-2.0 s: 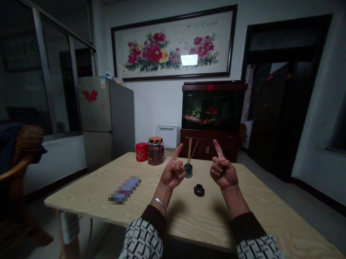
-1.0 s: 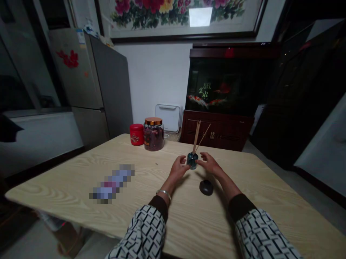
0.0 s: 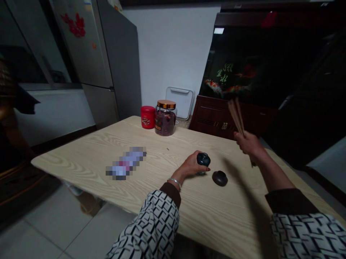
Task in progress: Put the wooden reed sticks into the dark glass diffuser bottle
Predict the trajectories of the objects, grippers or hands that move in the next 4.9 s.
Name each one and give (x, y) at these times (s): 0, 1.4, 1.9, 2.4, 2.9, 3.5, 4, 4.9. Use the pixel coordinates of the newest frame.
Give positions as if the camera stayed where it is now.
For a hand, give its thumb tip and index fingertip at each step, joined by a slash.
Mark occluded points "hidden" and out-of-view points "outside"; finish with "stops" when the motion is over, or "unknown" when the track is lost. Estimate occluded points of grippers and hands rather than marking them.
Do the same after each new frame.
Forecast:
round dark bottle cap: (220, 178) (205, 150) (205, 150) (206, 151) (200, 155) (202, 155) (207, 151) (206, 152)
bunch of wooden reed sticks: (241, 129) (236, 179) stops
right hand: (233, 135)/(236, 141) (205, 154)/(210, 149) (202, 154)/(204, 147) (204, 148)/(200, 140) (200, 157)/(197, 143) (203, 157)/(195, 148) (207, 156)/(202, 145) (205, 147)/(209, 135)

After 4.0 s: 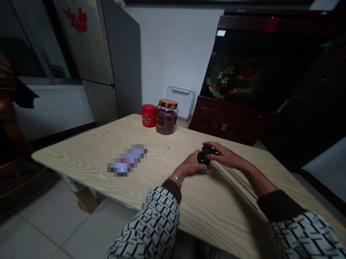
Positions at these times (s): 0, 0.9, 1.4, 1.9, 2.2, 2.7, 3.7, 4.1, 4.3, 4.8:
left hand: (209, 169)/(205, 156) (209, 169)/(207, 153) (209, 170)/(206, 154) (208, 169)/(206, 155) (208, 168)/(206, 155) (208, 169)/(203, 148) (195, 115)/(192, 141) (196, 129)/(191, 148) (202, 151)/(195, 148) (208, 166)/(204, 155)
right hand: (208, 156)/(203, 144) (206, 146)/(210, 135) (205, 159)/(201, 142) (205, 156)/(203, 147) (205, 155)/(203, 147) (205, 155)/(206, 141) (279, 119)/(261, 148) (245, 130)/(235, 154) (209, 143)/(213, 148) (205, 157)/(200, 146)

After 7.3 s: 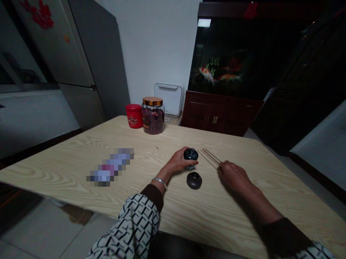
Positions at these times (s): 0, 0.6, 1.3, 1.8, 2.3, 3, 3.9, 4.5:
wooden reed stick: (221, 172) (223, 137) (209, 126) (203, 129) stops
wooden reed stick: hidden hidden hidden hidden (222, 165) (236, 126) (209, 131) (209, 131)
right hand: (222, 169)/(222, 171) (222, 140)/(222, 143) (202, 136)/(203, 138) (224, 155)/(224, 156) (224, 162)/(223, 163) (230, 129)/(234, 127) (220, 157)/(221, 159) (220, 163)/(220, 165)

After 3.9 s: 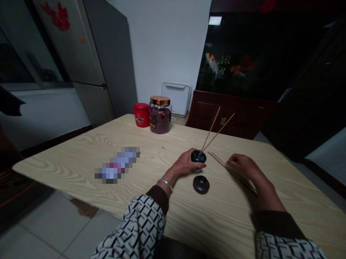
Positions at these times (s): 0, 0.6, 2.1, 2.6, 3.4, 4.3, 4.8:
wooden reed stick: hidden (227, 168) (210, 131) hidden hidden hidden hidden
wooden reed stick: hidden hidden hidden (228, 170) (250, 132) hidden hidden
right hand: (229, 160)/(229, 162) (228, 167)/(227, 168) (215, 141)/(214, 140) (228, 169)/(229, 170) (249, 132)/(250, 134) (223, 155)/(225, 157) (228, 168)/(226, 169)

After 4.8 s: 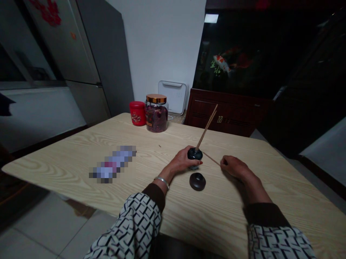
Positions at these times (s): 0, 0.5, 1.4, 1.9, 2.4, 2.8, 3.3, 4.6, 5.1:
dark glass diffuser bottle: (195, 158) (194, 157) (195, 156) (195, 157) (195, 157) (194, 157) (193, 157) (198, 144) (198, 144)
bunch of wooden reed sticks: hidden hidden hidden hidden hidden hidden (205, 126) (211, 115) (211, 115)
wooden reed stick: (223, 166) (242, 132) hidden hidden hidden hidden hidden hidden hidden
wooden reed stick: hidden (223, 171) (223, 171) (223, 168) (241, 125) (223, 117) hidden hidden hidden
left hand: (202, 164)/(198, 151) (202, 164)/(198, 151) (202, 164)/(197, 150) (202, 164)/(198, 151) (202, 164)/(197, 150) (202, 163)/(197, 151) (201, 163)/(198, 150) (193, 154)/(188, 161) (251, 11)/outside
right hand: (224, 165)/(223, 166) (240, 134)/(241, 131) (208, 145)/(208, 147) (224, 170)/(225, 169) (239, 132)/(240, 134) (221, 126)/(221, 128) (196, 154)/(200, 147) (211, 150)/(216, 160) outside

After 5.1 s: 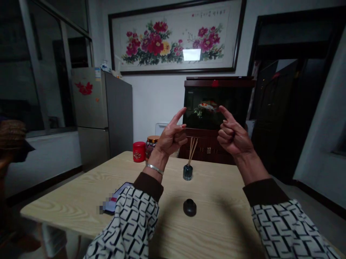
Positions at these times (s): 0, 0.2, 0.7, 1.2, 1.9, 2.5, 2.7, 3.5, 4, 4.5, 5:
dark glass diffuser bottle: (188, 173) (188, 173) (188, 173) (186, 171) (186, 181) stops
round dark bottle cap: (190, 207) (190, 207) (190, 207) (190, 207) (190, 207) (190, 207) (190, 206) (186, 170) (187, 171) stops
bunch of wooden reed sticks: (192, 150) (192, 150) (192, 150) (191, 150) (197, 148) (200, 182) (191, 177) stops
left hand: (185, 129)/(185, 112) (181, 153)/(181, 135) (178, 164)/(179, 149) (182, 175)/(180, 172) (192, 186)/(187, 175) stops
right hand: (224, 125)/(220, 111) (224, 146)/(219, 130) (210, 160)/(206, 148) (186, 169)/(189, 165) (196, 151)/(194, 156) (208, 191)/(209, 189) (193, 203)/(190, 194) (185, 171)/(190, 169) (183, 174)/(186, 168) (191, 165)/(194, 161) (191, 164)/(193, 160)

